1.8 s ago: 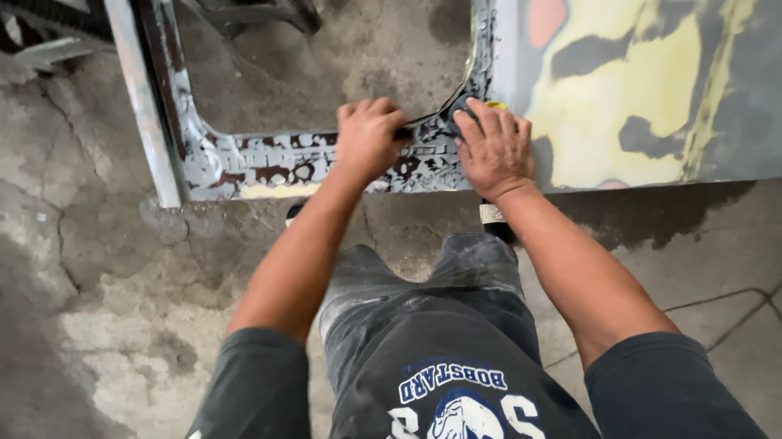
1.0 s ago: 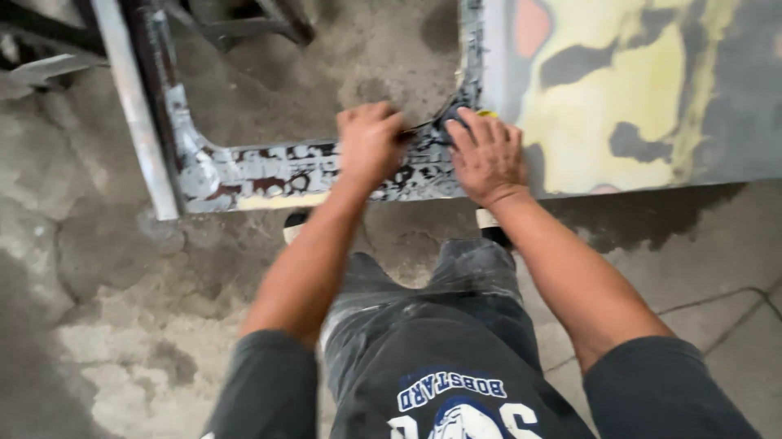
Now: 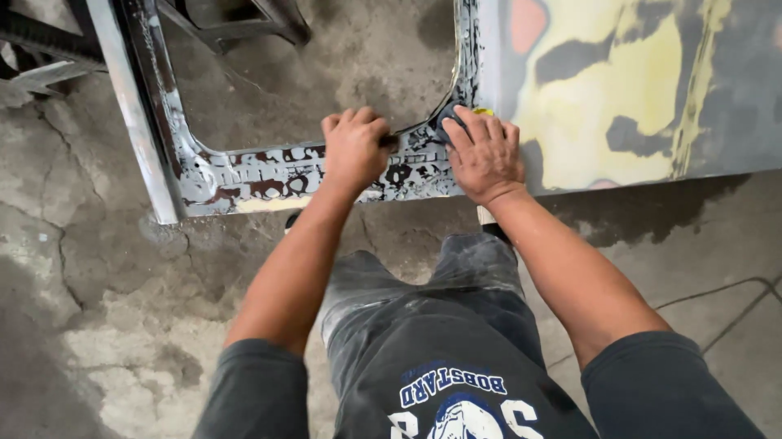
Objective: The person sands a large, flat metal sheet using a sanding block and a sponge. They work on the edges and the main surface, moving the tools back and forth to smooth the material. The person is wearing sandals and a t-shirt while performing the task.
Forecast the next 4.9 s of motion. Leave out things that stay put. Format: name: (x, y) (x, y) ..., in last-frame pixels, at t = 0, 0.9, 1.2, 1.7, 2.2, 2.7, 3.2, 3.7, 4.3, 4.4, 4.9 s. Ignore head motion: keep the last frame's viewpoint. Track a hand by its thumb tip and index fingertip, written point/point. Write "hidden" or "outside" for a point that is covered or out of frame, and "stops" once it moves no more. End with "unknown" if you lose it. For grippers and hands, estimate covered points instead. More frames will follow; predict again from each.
black sanding block with sandpaper: (385, 140) (403, 139) (409, 134) (389, 140) (389, 141) (409, 134) (397, 140) (395, 145) (401, 140) (391, 136) (434, 134)
left hand: (393, 145)/(387, 137) (408, 143)/(405, 131) (414, 137)/(410, 126) (395, 145)/(391, 136) (395, 144)/(391, 130) (411, 135)/(408, 126) (406, 142)/(398, 131) (408, 146)/(398, 139) (403, 149)/(401, 145) (397, 150)/(395, 145) (430, 153)/(434, 147)

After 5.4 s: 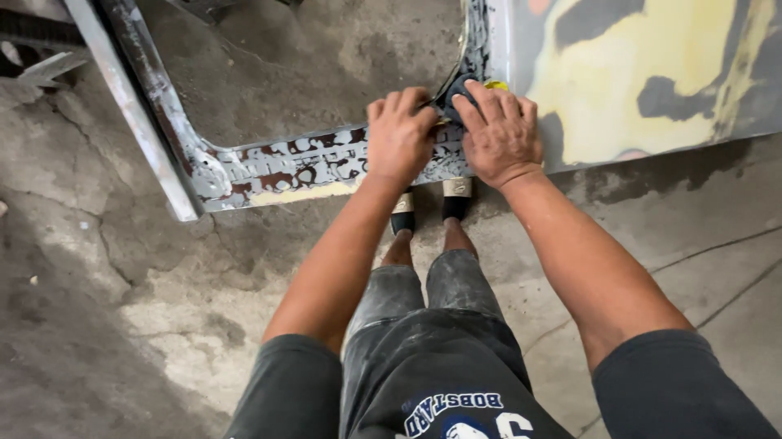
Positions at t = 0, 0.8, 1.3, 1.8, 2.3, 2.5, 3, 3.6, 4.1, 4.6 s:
black sanding block with sandpaper: (431, 116) (432, 115) (424, 116) (405, 121) (386, 128) (419, 115) (340, 159) (337, 186) (382, 188) (425, 131)
dark gray and yellow sponge cloth: (469, 98) (469, 99) (469, 98) (471, 98) (468, 100) (467, 99) (439, 116) (442, 125) (511, 111) (597, 1)
left hand: (427, 131)/(430, 121) (432, 122)/(431, 108) (424, 122)/(420, 108) (413, 120)/(405, 113) (396, 132)/(387, 126) (428, 118)/(421, 108) (351, 153)/(339, 155) (344, 174)/(341, 171) (386, 172)/(385, 167) (429, 108)/(430, 105)
right hand: (471, 131)/(457, 97) (469, 133)/(455, 98) (469, 133)/(456, 98) (472, 131)/(457, 97) (468, 129)/(455, 96) (470, 131)/(455, 96) (425, 120)/(428, 101) (430, 143)/(426, 124) (534, 98)/(542, 72) outside

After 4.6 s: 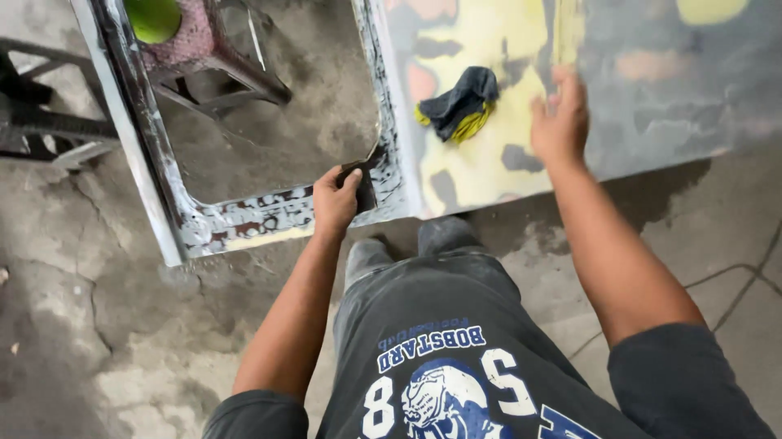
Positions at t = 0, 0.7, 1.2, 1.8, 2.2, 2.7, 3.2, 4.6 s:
black sanding block with sandpaper: (358, 187) (411, 108) (449, 146) (452, 139) (434, 68) hidden hidden (621, 63)
dark gray and yellow sponge cloth: (458, 104) (479, 70) (495, 12) (518, 22) (515, 41) (516, 45) (513, 47) (714, 39)
left hand: (359, 171)/(361, 169) (419, 120)/(415, 93) (486, 175)/(465, 143) (487, 166)/(468, 129) (475, 112)/(454, 68) (453, 62)/(440, 51) (463, 50)/(436, 36) (644, 106)/(637, 67)
right hand: (534, 95)/(553, 70) (484, 101)/(462, 67) (493, 54)/(483, 19) (496, 56)/(500, 15) (497, 62)/(502, 17) (495, 58)/(503, 19) (502, 59)/(504, 23) (679, 60)/(704, 19)

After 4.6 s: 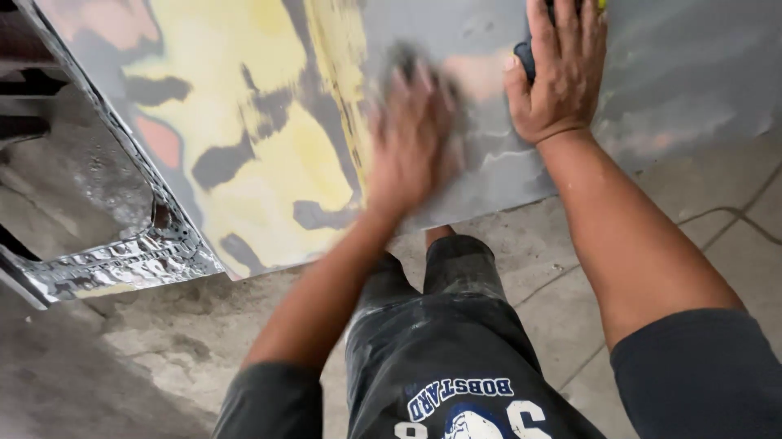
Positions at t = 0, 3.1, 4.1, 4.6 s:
black sanding block with sandpaper: (415, 78) (444, 60) (379, 59) (383, 59)
dark gray and yellow sponge cloth: (552, 27) hidden outside outside
left hand: (455, 138)/(437, 83) (475, 141)/(467, 87) (400, 123)/(366, 73) (399, 95)/(362, 43)

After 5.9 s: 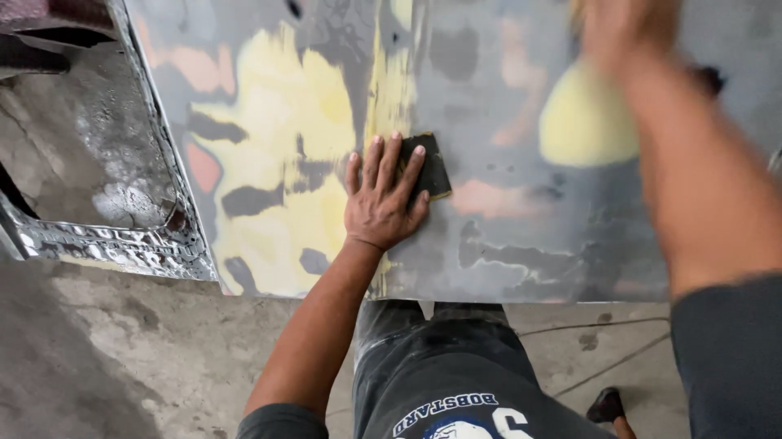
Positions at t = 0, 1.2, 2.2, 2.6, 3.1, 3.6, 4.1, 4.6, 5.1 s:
black sanding block with sandpaper: (419, 168) (456, 274) (463, 256) (559, 170) (591, 30) outside (516, 68) (498, 17) outside
dark gray and yellow sponge cloth: (584, 19) (541, 273) (427, 229) (467, 141) (475, 51) (747, 65) (422, 61) stops
left hand: (424, 196)/(418, 151) (454, 295)/(458, 257) (444, 266)/(436, 229) (492, 179)/(476, 148) (503, 91)/(483, 33) (708, 120)/(746, 66) (450, 109)/(424, 54) (453, 113)/(427, 56) (451, 118)/(427, 62)
right hand: (508, 95)/(488, 76) (541, 274)/(546, 256) (439, 296)/(455, 263) (524, 227)/(542, 180) (555, 132)/(587, 57) (732, 123)/outside (510, 152)/(524, 83) (497, 112)/(505, 45) (511, 94)/(514, 31)

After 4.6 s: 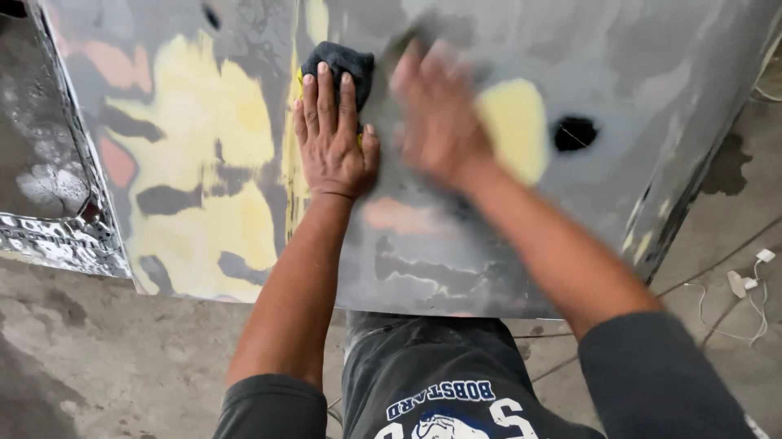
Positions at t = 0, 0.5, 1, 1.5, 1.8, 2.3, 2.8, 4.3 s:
black sanding block with sandpaper: (409, 46) (428, 29) (411, 25) (395, 22) (360, 181) (347, 206) (389, 163) (399, 168)
dark gray and yellow sponge cloth: (337, 78) (338, 83) (263, 79) (271, 84) (278, 79) (278, 93) hidden (281, 143)
left hand: (368, 129)/(343, 74) (367, 134)/(344, 79) (309, 114)/(269, 69) (318, 121)/(289, 65) (316, 122)/(291, 64) (317, 120)/(293, 74) (307, 142)/(298, 126) (318, 174)/(294, 125)
right hand: (410, 132)/(416, 72) (421, 117)/(422, 61) (378, 85)/(389, 32) (365, 60)/(381, 8) (374, 218)/(366, 169) (347, 250)/(357, 198) (383, 174)/(398, 150) (404, 207)/(403, 191)

